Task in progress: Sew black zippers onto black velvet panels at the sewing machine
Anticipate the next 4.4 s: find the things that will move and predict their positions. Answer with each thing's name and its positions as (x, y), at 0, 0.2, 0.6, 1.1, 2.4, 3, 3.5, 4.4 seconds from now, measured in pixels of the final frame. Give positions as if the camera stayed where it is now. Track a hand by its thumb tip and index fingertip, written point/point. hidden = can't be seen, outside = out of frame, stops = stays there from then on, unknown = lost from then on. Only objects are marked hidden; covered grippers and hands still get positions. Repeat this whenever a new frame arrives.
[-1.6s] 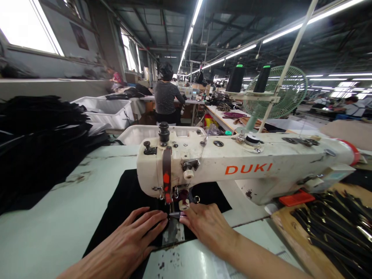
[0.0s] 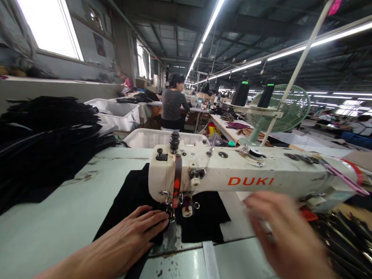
black velvet panel with attached zipper: (160, 206) (161, 207) (159, 203) (159, 203) (151, 208) outside outside outside
left hand: (150, 235)/(175, 226) (151, 234)/(175, 227) (149, 228)/(177, 218) (151, 222)/(171, 216) (154, 196)/(161, 187) outside outside outside

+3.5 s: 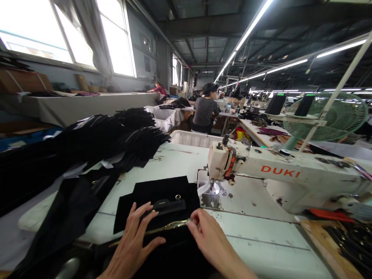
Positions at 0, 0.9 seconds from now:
black velvet panel with attached zipper: (161, 221) (168, 229)
left hand: (160, 234)/(158, 213) (148, 240)/(157, 236)
right hand: (190, 223)/(188, 224) (178, 235)/(187, 252)

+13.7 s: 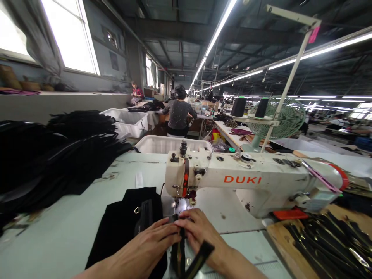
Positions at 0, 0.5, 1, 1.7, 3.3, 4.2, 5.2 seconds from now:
black velvet panel with gold ring: (128, 229) (143, 242) (144, 245) (143, 232) (149, 240) (146, 227) (147, 221)
black zipper with gold teeth: (181, 250) (177, 248) (177, 251) (178, 252) (183, 253) (179, 242) (179, 237)
left hand: (159, 249)/(185, 245) (159, 208)/(154, 213) (161, 228)/(165, 221) (159, 234)/(167, 220) (167, 273)/(178, 236) (169, 246)/(179, 218) (164, 237)/(180, 210)
right hand: (188, 234)/(176, 228) (175, 245)/(173, 221) (176, 246)/(174, 223) (175, 243)/(174, 223) (181, 240)/(177, 233) (177, 240)/(176, 225) (178, 230)/(177, 213)

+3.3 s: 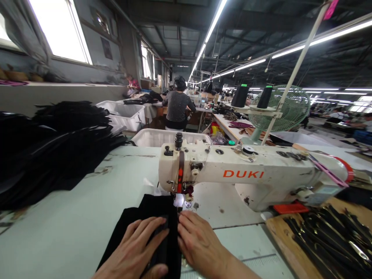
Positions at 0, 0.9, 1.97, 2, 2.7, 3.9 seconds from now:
black velvet panel with gold ring: (142, 236) (139, 223) (141, 217) (141, 217) (142, 217) (130, 235)
black zipper with gold teeth: (179, 248) (175, 237) (174, 232) (174, 232) (174, 231) (197, 235)
left hand: (162, 269)/(173, 232) (164, 241)/(175, 213) (160, 231)/(176, 205) (160, 231)/(176, 205) (160, 227)/(176, 206) (144, 265)/(158, 236)
right hand: (177, 235)/(173, 228) (172, 235)/(172, 220) (174, 225)/(173, 207) (174, 225)/(173, 207) (180, 222)/(174, 206) (209, 242)/(200, 241)

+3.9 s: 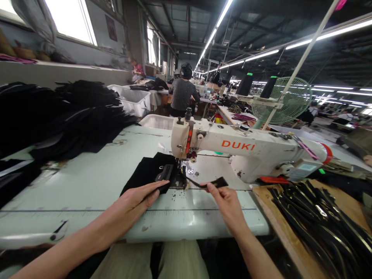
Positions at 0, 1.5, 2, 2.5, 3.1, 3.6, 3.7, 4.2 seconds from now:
black velvet panel with gold ring: (149, 177) (150, 193) (151, 182) (153, 172) (154, 174) (154, 177) stops
black zipper with gold teeth: (196, 184) (180, 196) (179, 191) (180, 182) (180, 191) stops
left hand: (160, 192)/(168, 183) (155, 249)/(178, 213) unknown

